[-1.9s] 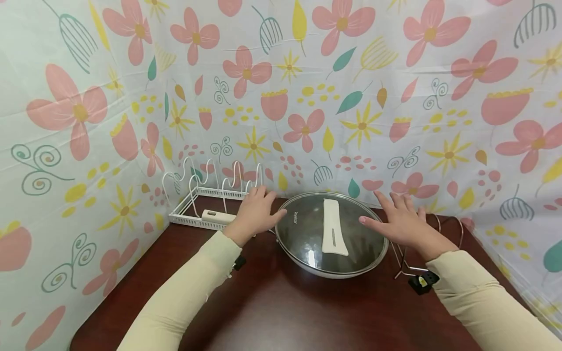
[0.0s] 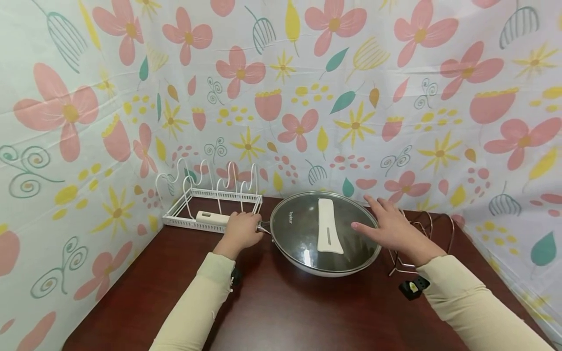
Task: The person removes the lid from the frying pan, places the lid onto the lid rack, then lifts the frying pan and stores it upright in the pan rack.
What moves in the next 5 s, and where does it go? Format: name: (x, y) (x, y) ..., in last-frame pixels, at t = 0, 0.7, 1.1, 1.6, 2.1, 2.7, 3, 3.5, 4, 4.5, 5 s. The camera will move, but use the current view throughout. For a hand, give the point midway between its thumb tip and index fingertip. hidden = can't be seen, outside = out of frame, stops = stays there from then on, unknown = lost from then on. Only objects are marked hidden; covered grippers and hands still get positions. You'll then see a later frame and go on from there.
right hand: (369, 210) (367, 200) (358, 203) (350, 206) (344, 209) (335, 211) (333, 212) stops

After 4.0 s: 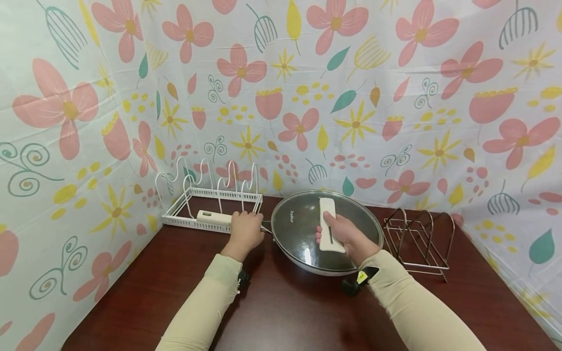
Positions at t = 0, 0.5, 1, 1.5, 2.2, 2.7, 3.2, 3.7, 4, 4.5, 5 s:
glass lid with white handle: (328, 231) (327, 231) (327, 231) (327, 230) (327, 230) (327, 231) (329, 230) (330, 228) (333, 224) (339, 219) (347, 213)
right hand: (333, 215) (331, 215) (335, 214) (332, 214) (334, 214) (333, 214) (335, 213) (337, 211) (339, 208) (343, 204) (352, 198)

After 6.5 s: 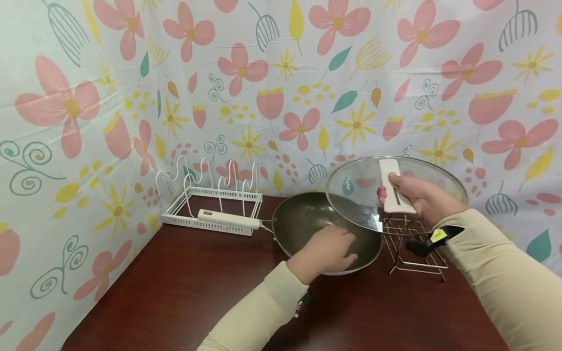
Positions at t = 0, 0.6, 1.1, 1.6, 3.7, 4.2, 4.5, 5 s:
glass lid with white handle: (397, 194) (424, 193) (440, 192) (450, 194) hidden hidden (486, 200) (476, 204)
left hand: (363, 249) (391, 261) (416, 276) (425, 279) (421, 278) stops
right hand: (394, 178) (416, 177) (431, 176) (439, 176) unknown

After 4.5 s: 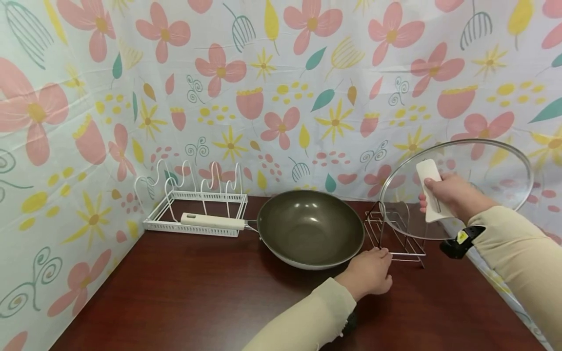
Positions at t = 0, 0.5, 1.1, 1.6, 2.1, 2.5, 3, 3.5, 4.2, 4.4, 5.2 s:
glass lid with white handle: (455, 188) (446, 193) (442, 197) (439, 198) (436, 200) (434, 202) stops
right hand: (436, 180) (427, 184) (423, 190) (420, 194) (419, 195) (416, 198) stops

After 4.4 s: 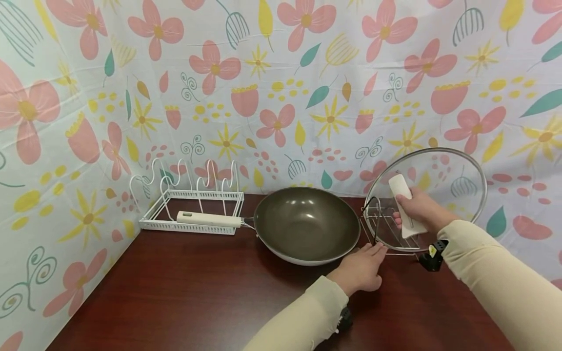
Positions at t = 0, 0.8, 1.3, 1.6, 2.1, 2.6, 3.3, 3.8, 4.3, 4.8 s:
right hand: (408, 193) (407, 193) (407, 194) (406, 195) (407, 195) (410, 191) (414, 192) (422, 188) unknown

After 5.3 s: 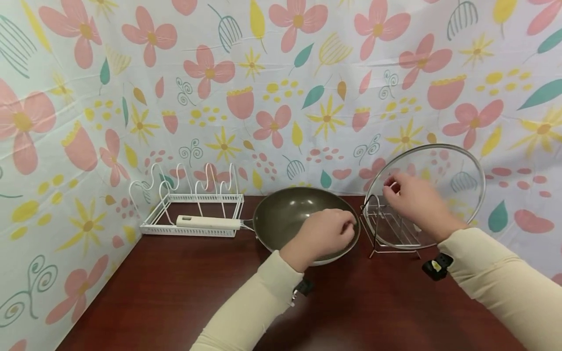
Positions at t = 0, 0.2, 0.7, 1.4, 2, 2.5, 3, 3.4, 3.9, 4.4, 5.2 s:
frying pan with white handle: (306, 225) (306, 225) (306, 225) (306, 225) (306, 226) (305, 220) (304, 215) stops
left hand: (360, 227) (337, 217) (279, 208) (251, 216) (251, 226) (253, 226) (255, 224) (255, 225) (249, 224) (229, 228) (216, 228)
right hand: (395, 188) (389, 193) (381, 202) (368, 227) (365, 231) (363, 222) (363, 214) (364, 212) (363, 215) stops

